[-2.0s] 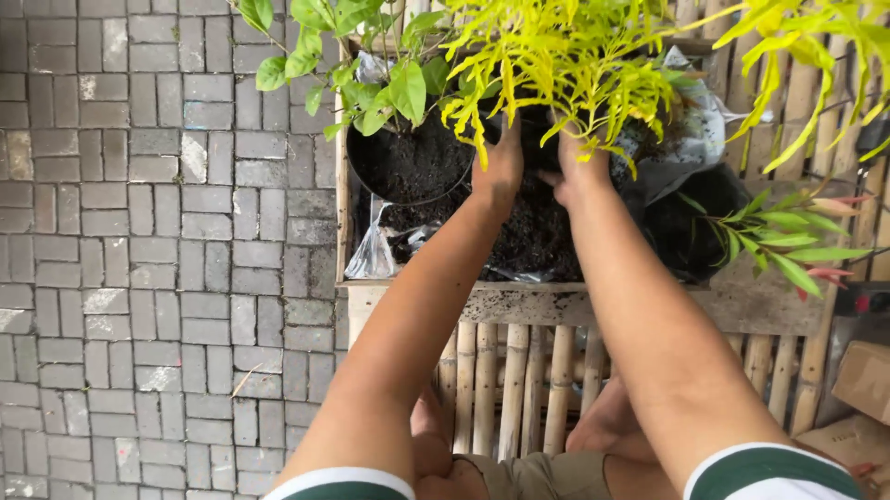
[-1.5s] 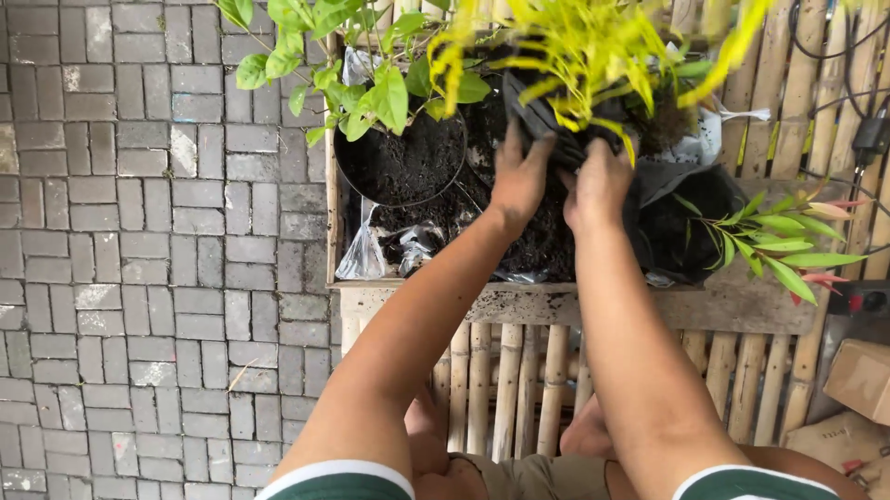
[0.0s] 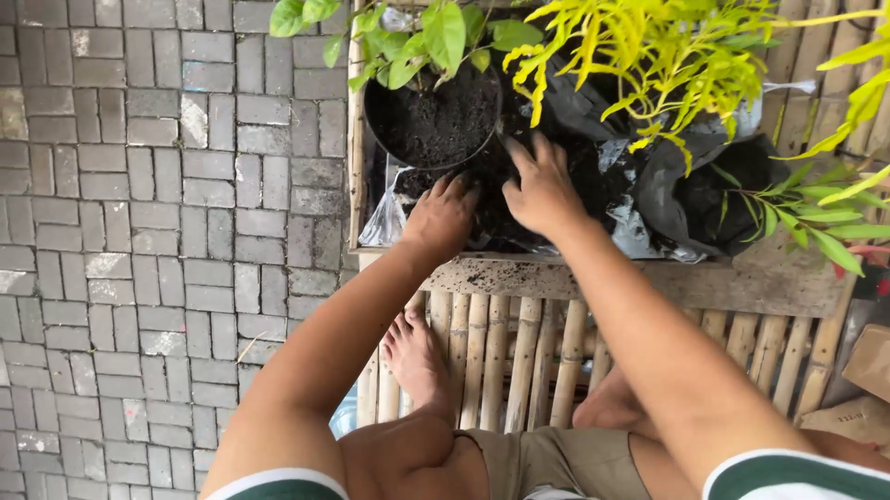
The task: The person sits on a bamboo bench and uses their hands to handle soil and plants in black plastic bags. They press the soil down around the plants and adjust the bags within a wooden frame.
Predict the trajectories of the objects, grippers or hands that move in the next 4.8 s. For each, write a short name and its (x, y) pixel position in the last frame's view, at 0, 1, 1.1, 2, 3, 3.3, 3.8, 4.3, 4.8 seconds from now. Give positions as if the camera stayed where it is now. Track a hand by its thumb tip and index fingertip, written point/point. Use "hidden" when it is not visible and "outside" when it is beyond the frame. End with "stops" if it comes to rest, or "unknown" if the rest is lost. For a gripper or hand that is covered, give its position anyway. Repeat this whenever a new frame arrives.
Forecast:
left hand: (465, 215)/(476, 195) (443, 198)/(442, 197) (443, 171)/(432, 183) (447, 229)/(446, 223) (457, 215)/(462, 211) (432, 188)/(434, 173) (400, 165)/(402, 148) (440, 170)/(421, 123) (442, 167)/(429, 124)
right hand: (511, 185)/(509, 144) (466, 126)/(490, 130) (470, 130)/(482, 138) (543, 220)/(520, 208) (549, 201)/(550, 177) (494, 138)/(481, 110) (405, 203)/(408, 157) (445, 191)/(452, 119) (448, 213)/(451, 144)

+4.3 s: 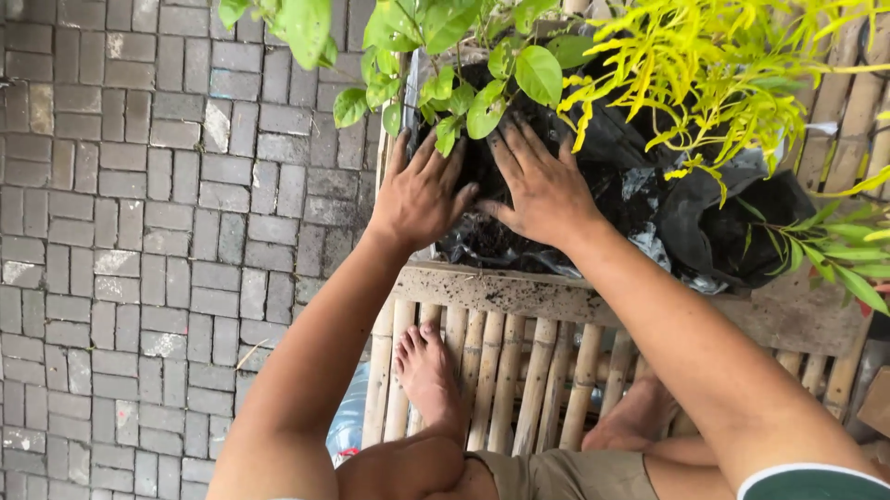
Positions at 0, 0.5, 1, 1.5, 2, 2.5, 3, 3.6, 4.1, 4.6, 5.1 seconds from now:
left hand: (480, 188)/(464, 143) (483, 185)/(471, 144) (476, 177)/(464, 141) (509, 242)/(516, 230) (534, 250)/(527, 231) (541, 235)/(545, 226) (490, 241)/(496, 241) (492, 224)/(478, 225) (482, 186)/(462, 144) (474, 185)/(459, 145) (489, 211)/(493, 161)
right hand: (481, 209)/(493, 140) (482, 231)/(490, 164) (496, 230)/(499, 155) (533, 240)/(529, 219) (560, 258)/(549, 219) (551, 245)/(552, 212) (572, 178)/(572, 160) (480, 199)/(479, 170) (478, 174)/(493, 129) (486, 210)/(490, 165) (496, 210)/(505, 148)

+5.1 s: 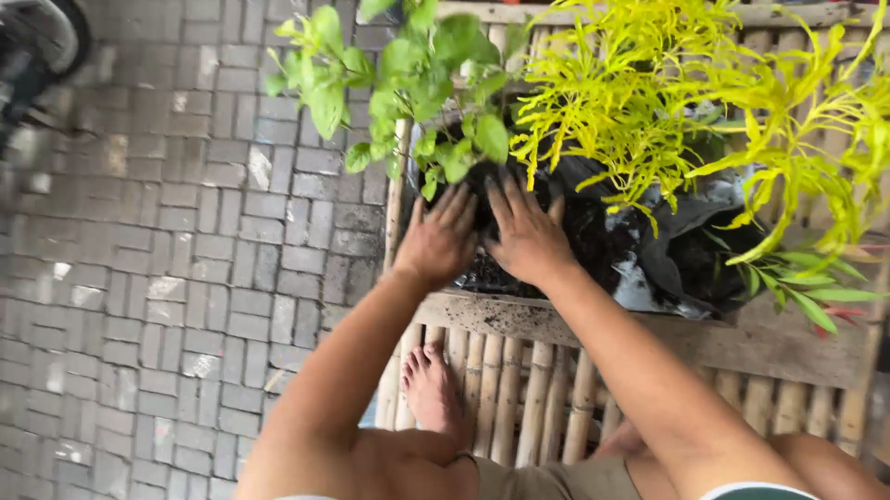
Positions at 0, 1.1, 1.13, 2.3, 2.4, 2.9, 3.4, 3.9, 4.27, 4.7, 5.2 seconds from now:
left hand: (475, 240)/(477, 197) (454, 205)/(455, 171) (456, 206)/(456, 174) (490, 227)/(491, 218) (486, 226)/(486, 221) (477, 226)/(479, 223) (473, 228)/(470, 225) (450, 212)/(442, 209) (460, 220)/(453, 192) (460, 202)/(449, 173) (454, 211)/(454, 175)
right hand: (482, 239)/(489, 186) (485, 226)/(488, 168) (502, 219)/(509, 170) (560, 265)/(570, 247) (560, 261)/(565, 249) (532, 239)/(528, 210) (539, 257)/(539, 242) (497, 183)/(493, 163) (466, 223)/(463, 204) (461, 200)/(479, 169) (462, 195)/(481, 167)

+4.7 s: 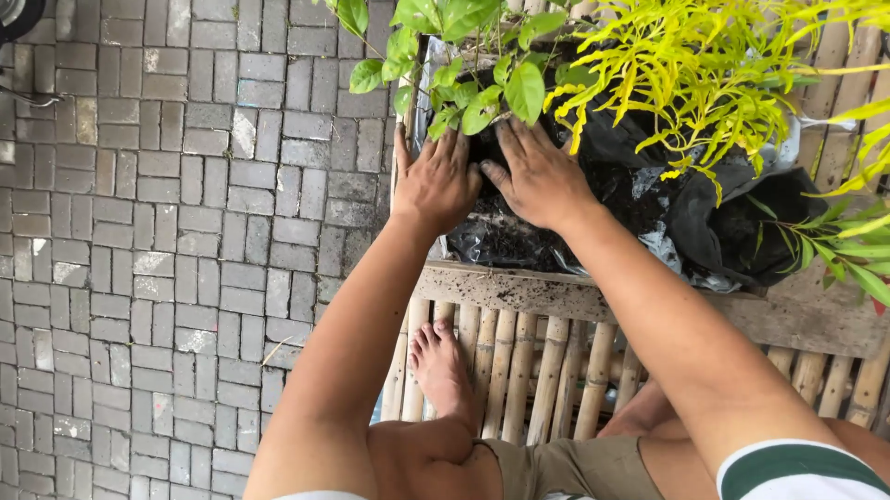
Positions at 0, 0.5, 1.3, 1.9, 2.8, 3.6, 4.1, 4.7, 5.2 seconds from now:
left hand: (482, 169)/(466, 136) (474, 179)/(473, 137) (479, 176)/(468, 138) (471, 184)/(470, 148) (478, 183)/(466, 191) (473, 195)/(469, 199) (470, 197)/(463, 202) (470, 195)/(465, 203) (472, 190)/(464, 200)
right hand: (483, 166)/(501, 131) (483, 160)/(502, 128) (504, 162)/(510, 128) (486, 209)/(488, 173) (538, 171)/(544, 158) (568, 209)/(567, 206) (541, 173)/(544, 163) (528, 143)/(526, 126) (523, 176)/(529, 167)

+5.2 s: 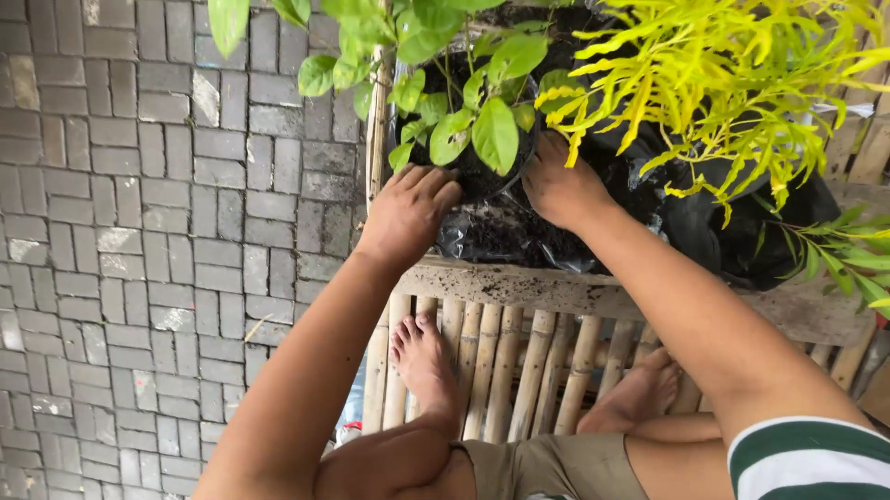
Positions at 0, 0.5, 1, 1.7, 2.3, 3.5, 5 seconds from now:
green broad-leaved plant in round black pot: (463, 128) (463, 128) (463, 128) (463, 128) (463, 128) (477, 117) (470, 125)
left hand: (457, 190)/(448, 201) (462, 189)/(453, 197) (459, 202)/(454, 208) (470, 200)/(465, 195) (472, 200)/(458, 157) (499, 182)/(480, 179) (488, 208)/(472, 204)
right hand: (513, 169)/(519, 159) (541, 250)/(536, 220) (571, 252)/(558, 234) (567, 181)/(559, 159) (481, 215)/(477, 171) (518, 144)/(538, 148) (499, 192)/(501, 175)

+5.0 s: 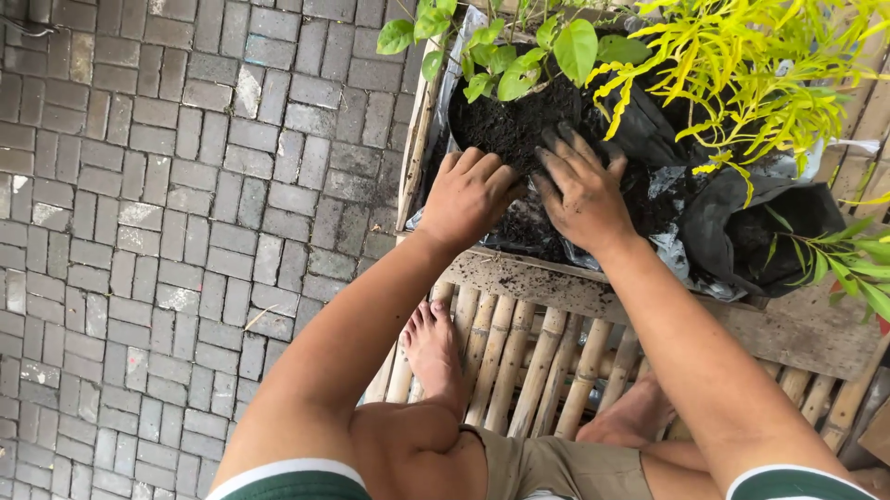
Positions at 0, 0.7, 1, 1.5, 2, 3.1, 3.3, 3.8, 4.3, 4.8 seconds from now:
left hand: (523, 186)/(508, 181) (530, 177)/(526, 170) (526, 178)/(526, 173) (523, 172)/(534, 169) (523, 176)/(520, 171) (514, 197)/(504, 139) (519, 195)/(514, 130) (491, 194)/(506, 136) (505, 189)/(527, 153) (514, 185)/(537, 156)
right hand: (534, 174)/(537, 158) (570, 177)/(589, 150) (563, 208)/(567, 182) (579, 215)/(582, 207) (566, 144)/(549, 119) (525, 179)/(530, 135) (513, 188)/(526, 122) (525, 199)/(525, 158) (554, 190)/(550, 155) (573, 202)/(581, 185)

